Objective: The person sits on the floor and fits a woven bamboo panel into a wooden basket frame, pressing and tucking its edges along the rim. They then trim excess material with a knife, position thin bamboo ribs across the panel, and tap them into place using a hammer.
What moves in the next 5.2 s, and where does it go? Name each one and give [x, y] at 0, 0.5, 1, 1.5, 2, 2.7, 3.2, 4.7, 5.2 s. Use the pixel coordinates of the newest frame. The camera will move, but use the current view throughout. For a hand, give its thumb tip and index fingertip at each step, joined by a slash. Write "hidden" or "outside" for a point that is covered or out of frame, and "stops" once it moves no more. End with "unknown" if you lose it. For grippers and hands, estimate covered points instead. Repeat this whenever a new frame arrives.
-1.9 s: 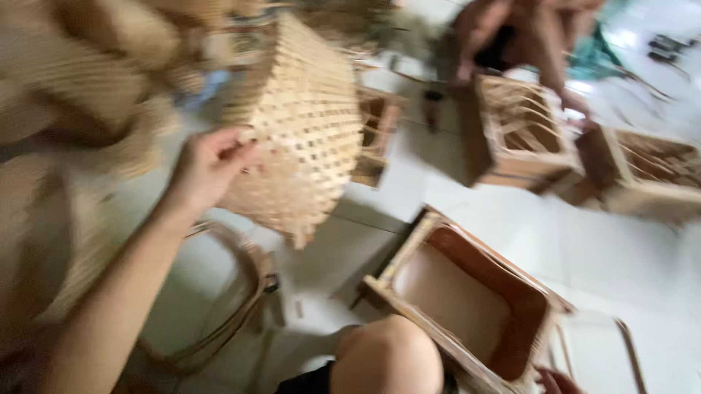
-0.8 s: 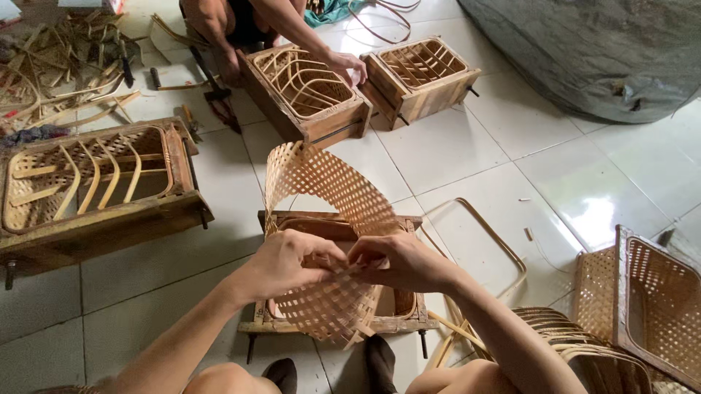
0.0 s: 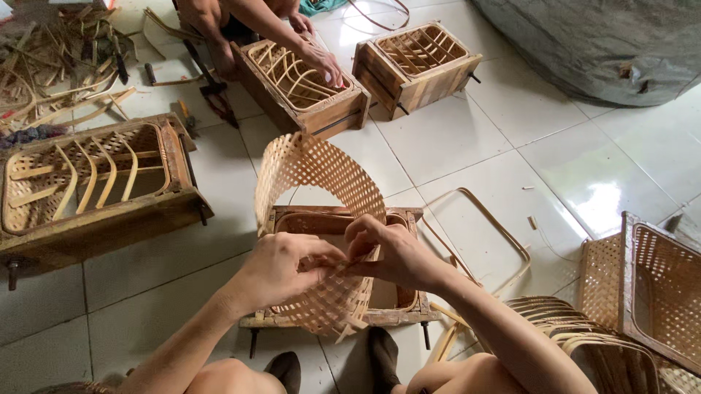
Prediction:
woven bamboo panel loop: [323, 235] [303, 207] [287, 245] [284, 261] [285, 260] [272, 266] [271, 264] [278, 260] [310, 272]
left hand: [326, 272]/[339, 256] [265, 276]/[262, 256] [322, 264]/[332, 238] [324, 283]/[340, 258] [322, 283]/[343, 273] [323, 283]/[323, 254] [323, 272]/[326, 264] [323, 263]/[331, 237] [258, 325]/[278, 298]
right hand: [348, 271]/[348, 239] [358, 222]/[346, 204] [349, 270]/[349, 251] [353, 280]/[351, 267] [356, 283]/[358, 271] [343, 273]/[338, 258] [336, 273]/[336, 260] [344, 271]/[338, 253] [411, 272]/[396, 250]

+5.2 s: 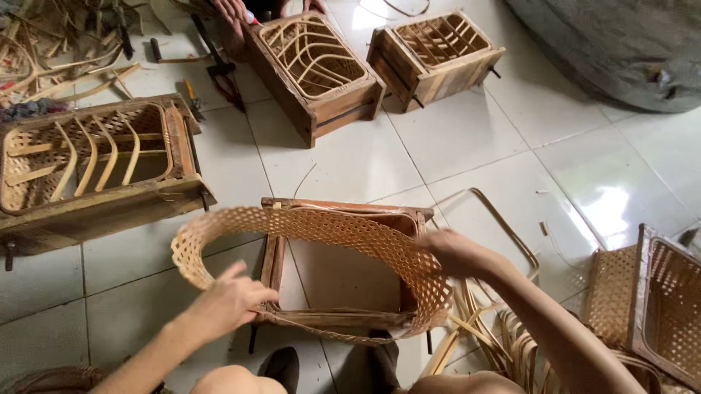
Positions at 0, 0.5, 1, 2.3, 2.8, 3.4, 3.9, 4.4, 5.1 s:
woven bamboo panel loop: [312, 268] [323, 279] [327, 276] [343, 265] [360, 275] [346, 274] [343, 278] [344, 272] [352, 275]
left hand: [256, 319]/[278, 293] [306, 271]/[314, 246] [311, 262]/[315, 244] [230, 265]/[235, 237] [302, 270]/[293, 249] [285, 254]/[269, 262] [291, 257]/[267, 266] [327, 281]/[327, 250] [333, 274]/[336, 268]
right hand: [416, 275]/[402, 251] [343, 252]/[348, 254] [345, 274]/[349, 263] [373, 270]/[362, 255] [377, 278]/[368, 269] [351, 271]/[351, 273] [344, 271]/[344, 273] [342, 269]/[342, 271] [424, 288]/[434, 259]

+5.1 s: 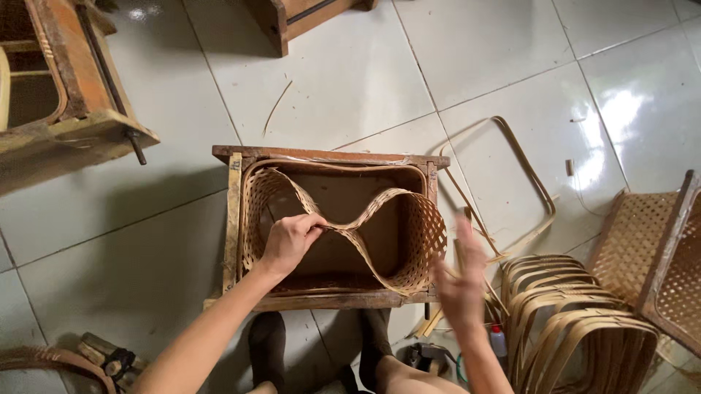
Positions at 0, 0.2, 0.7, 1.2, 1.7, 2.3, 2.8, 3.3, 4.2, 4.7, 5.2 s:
woven bamboo panel loop: [342, 230] [342, 233] [333, 231] [333, 231] [336, 233] [336, 233] [338, 234] [337, 234] [324, 237] stops
left hand: [319, 229]/[322, 222] [322, 233]/[323, 227] [333, 235]/[336, 224] [284, 193]/[279, 149] [319, 241]/[327, 202] [284, 318]/[299, 257] [235, 329]/[228, 288] [285, 235]/[288, 214] [346, 241]/[344, 223] [342, 274]/[352, 269] [334, 261]/[346, 257]
right hand: [426, 254]/[440, 219] [421, 269]/[432, 240] [403, 245]/[406, 214] [390, 222]/[390, 208] [402, 185]/[412, 142] [355, 268]/[343, 246] [337, 271]/[328, 264] [340, 282]/[328, 266] [408, 188]/[419, 144] [412, 325]/[394, 269] [416, 323]/[389, 269]

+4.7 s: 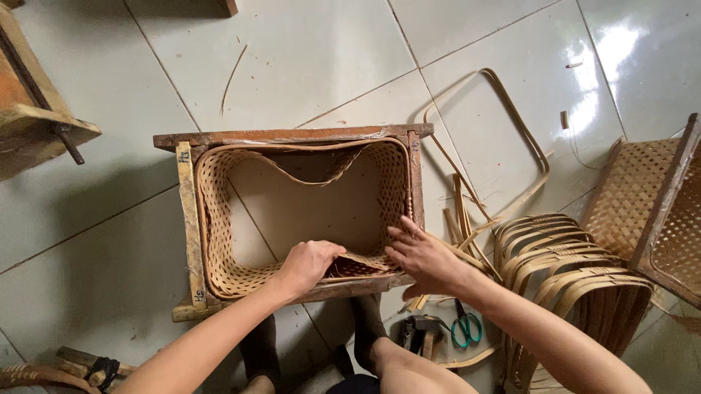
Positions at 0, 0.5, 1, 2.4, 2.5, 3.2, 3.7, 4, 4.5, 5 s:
woven bamboo panel loop: [305, 219] [304, 220] [305, 218] [322, 217] [321, 216] [319, 215] [314, 216] stops
left hand: [331, 254]/[341, 248] [321, 243]/[333, 237] [325, 252]/[337, 247] [331, 185]/[336, 121] [323, 187]/[328, 128] [229, 166]/[210, 131] [221, 158]/[206, 120] [313, 256]/[325, 233] [314, 259]/[330, 248] [335, 174]/[333, 120]
right hand: [406, 300]/[384, 245] [410, 296]/[378, 245] [421, 287]/[391, 229] [253, 317]/[234, 276] [276, 283]/[260, 245] [289, 170]/[299, 161] [290, 161]/[295, 157] [350, 217]/[342, 192] [393, 293]/[412, 269] [298, 196]/[284, 179]

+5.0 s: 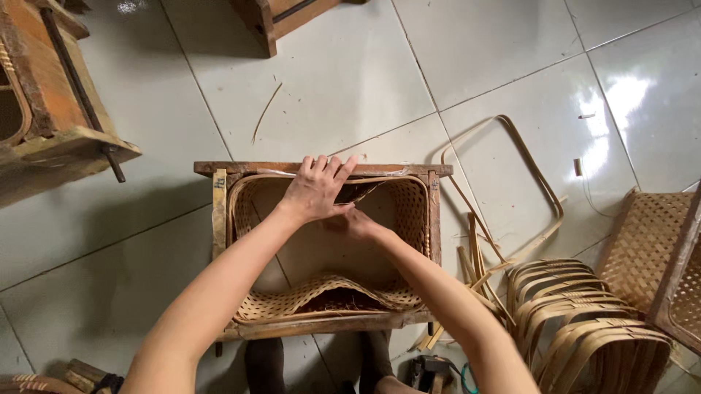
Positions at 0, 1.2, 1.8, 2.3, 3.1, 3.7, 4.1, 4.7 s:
woven bamboo panel loop: [329, 246] [280, 224] [320, 248] [331, 251] stops
rectangular bamboo strip hoop: [502, 186] [502, 186] [502, 186] [502, 186] [502, 186] [563, 103] [392, 161] [358, 220]
left hand: [351, 205]/[354, 154] [297, 329]/[313, 275] [321, 335]/[329, 308] [353, 249]/[338, 217] [320, 191]/[317, 157] [431, 224]/[450, 198] [384, 260]/[412, 260] [383, 279]/[382, 277]
right hand: [315, 224]/[303, 207] [279, 278]/[278, 287] [299, 304]/[283, 293] [312, 258]/[310, 253] [465, 181]/[468, 170] [435, 205]/[438, 201] [476, 208]/[429, 192] [426, 175]/[422, 161]

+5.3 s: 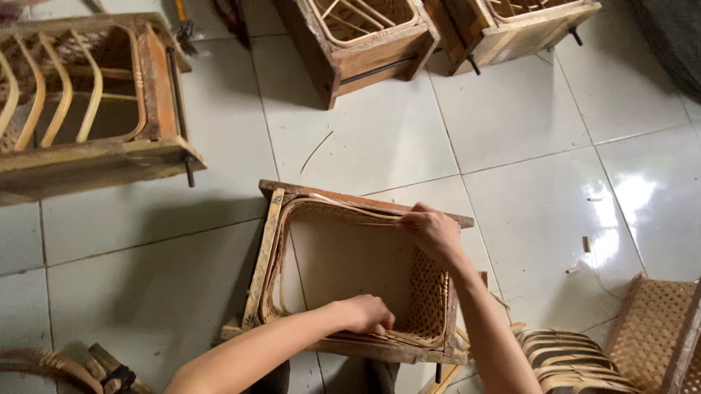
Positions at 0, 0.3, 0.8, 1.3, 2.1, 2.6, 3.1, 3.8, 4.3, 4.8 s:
rectangular bamboo strip hoop: [364, 274] [358, 276] [353, 272] [347, 272] [350, 267] [347, 269] [343, 271] [351, 269] [348, 272] [342, 273]
left hand: [382, 337]/[387, 331] [367, 333]/[374, 328] [362, 321]/[356, 315] [348, 240]/[354, 220] [353, 237]/[355, 216] [348, 229]/[352, 224] [349, 224]/[353, 222] [283, 301]/[285, 291] [280, 301]/[285, 291] [282, 290]/[279, 287]
right hand: [396, 223]/[400, 222] [416, 218]/[418, 214] [430, 247]/[417, 225] [426, 262]/[420, 236] [418, 275]/[422, 260] [408, 266]/[417, 248] [396, 270]/[403, 268] [338, 311]/[342, 316] [333, 317]/[324, 305] [327, 288]/[329, 283]

